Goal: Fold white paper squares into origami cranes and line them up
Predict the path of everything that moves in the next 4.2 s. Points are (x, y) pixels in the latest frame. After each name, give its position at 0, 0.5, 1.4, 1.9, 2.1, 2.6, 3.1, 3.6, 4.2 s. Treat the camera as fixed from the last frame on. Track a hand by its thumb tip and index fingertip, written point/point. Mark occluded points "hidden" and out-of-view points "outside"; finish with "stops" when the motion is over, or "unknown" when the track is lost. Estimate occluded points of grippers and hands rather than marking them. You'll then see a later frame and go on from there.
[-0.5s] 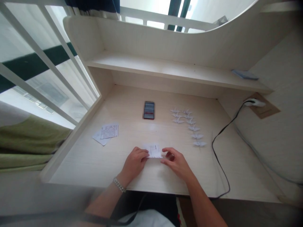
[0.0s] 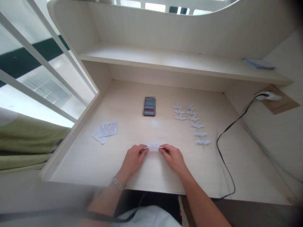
left hand: (148, 150)/(149, 150) (148, 145)/(145, 141) (148, 143)/(143, 139) (147, 143)/(144, 139) (147, 143)/(143, 140) (146, 143)/(143, 139) (147, 143)/(143, 140) (147, 143)/(143, 143) (152, 146)/(149, 144)
right hand: (162, 150)/(159, 149) (161, 145)/(161, 142) (160, 144)/(163, 145) (161, 144)/(163, 145) (161, 143)/(162, 145) (160, 143)/(162, 146) (160, 143)/(163, 146) (160, 143)/(162, 146) (160, 147)/(157, 146)

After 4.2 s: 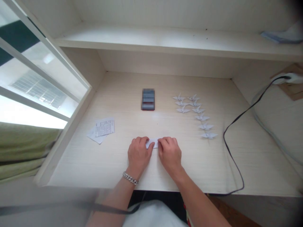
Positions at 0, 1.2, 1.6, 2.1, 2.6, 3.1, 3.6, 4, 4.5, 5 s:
white paper square: (153, 144) (158, 148) (161, 147) (159, 138) (157, 136) stops
left hand: (152, 143)/(149, 141) (153, 152)/(153, 146) (161, 154)/(158, 152) (161, 131)/(159, 132) (157, 128)/(156, 129) (157, 129)/(157, 129) (156, 129)/(157, 128) (156, 128)/(156, 129) (155, 127)/(154, 127) (154, 125)/(154, 125)
right hand: (160, 144)/(158, 143) (163, 162)/(156, 155) (167, 151)/(170, 141) (163, 129)/(162, 127) (159, 127)/(159, 127) (160, 127)/(159, 128) (159, 128)/(158, 127) (160, 126)/(160, 127) (162, 125)/(159, 127) (157, 129)/(157, 132)

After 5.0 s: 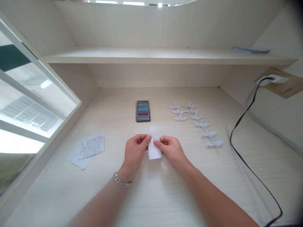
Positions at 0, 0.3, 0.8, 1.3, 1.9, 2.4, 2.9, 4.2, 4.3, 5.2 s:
white paper square: (154, 149) (158, 147) (156, 146) (151, 150) (156, 150) (146, 140) (158, 152) (158, 153) (157, 152) (158, 147)
left hand: (151, 137)/(151, 137) (156, 142)/(156, 145) (154, 140)/(153, 144) (155, 144)/(152, 139) (154, 142)/(154, 142) (139, 133)/(139, 133) (157, 147)/(158, 148) (155, 151)/(157, 154) (154, 150)/(156, 152) (146, 148)/(147, 151)
right hand: (155, 142)/(156, 146) (159, 139)/(159, 143) (157, 139)/(158, 144) (155, 150)/(157, 154) (161, 147)/(158, 149) (165, 143)/(165, 145) (162, 146)/(161, 148) (163, 148)/(162, 149) (163, 147)/(161, 149) (165, 142)/(165, 144)

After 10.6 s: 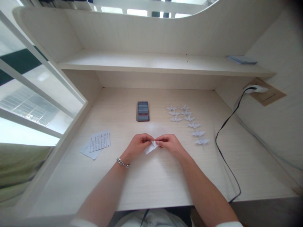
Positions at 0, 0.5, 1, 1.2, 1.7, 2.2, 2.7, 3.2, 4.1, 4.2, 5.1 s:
left hand: (152, 142)/(155, 142) (153, 139)/(153, 136) (151, 138)/(152, 136) (151, 137)/(152, 136) (154, 143)/(154, 141) (155, 142)/(156, 142) (155, 142)/(155, 142) (155, 141)/(155, 142) (156, 140)/(157, 144) stops
right hand: (157, 143)/(154, 142) (156, 141)/(155, 139) (156, 142)/(154, 140) (155, 142)/(154, 140) (155, 143)/(155, 141) (157, 143)/(157, 138) (157, 142)/(156, 139) (157, 142)/(157, 138) stops

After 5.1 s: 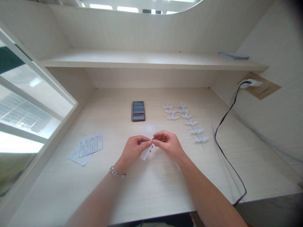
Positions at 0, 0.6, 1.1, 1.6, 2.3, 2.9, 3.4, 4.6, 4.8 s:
white paper square: (146, 151) (146, 150) (147, 149) (147, 150) (147, 147) (148, 150) (147, 146) (145, 147) (139, 143)
left hand: (153, 142)/(153, 143) (152, 142)/(153, 144) (151, 142)/(151, 143) (150, 141)/(149, 144) (149, 141)/(150, 143) (151, 141)/(151, 143) (149, 139)/(149, 141) (146, 141)/(146, 143) (142, 138)/(141, 140)
right hand: (155, 142)/(155, 137) (158, 136)/(156, 135) (153, 141)/(153, 143) (152, 142)/(152, 145) (153, 141)/(153, 142) (152, 142)/(151, 145) (152, 141)/(151, 144) (160, 148)/(157, 149) (161, 143)/(159, 144)

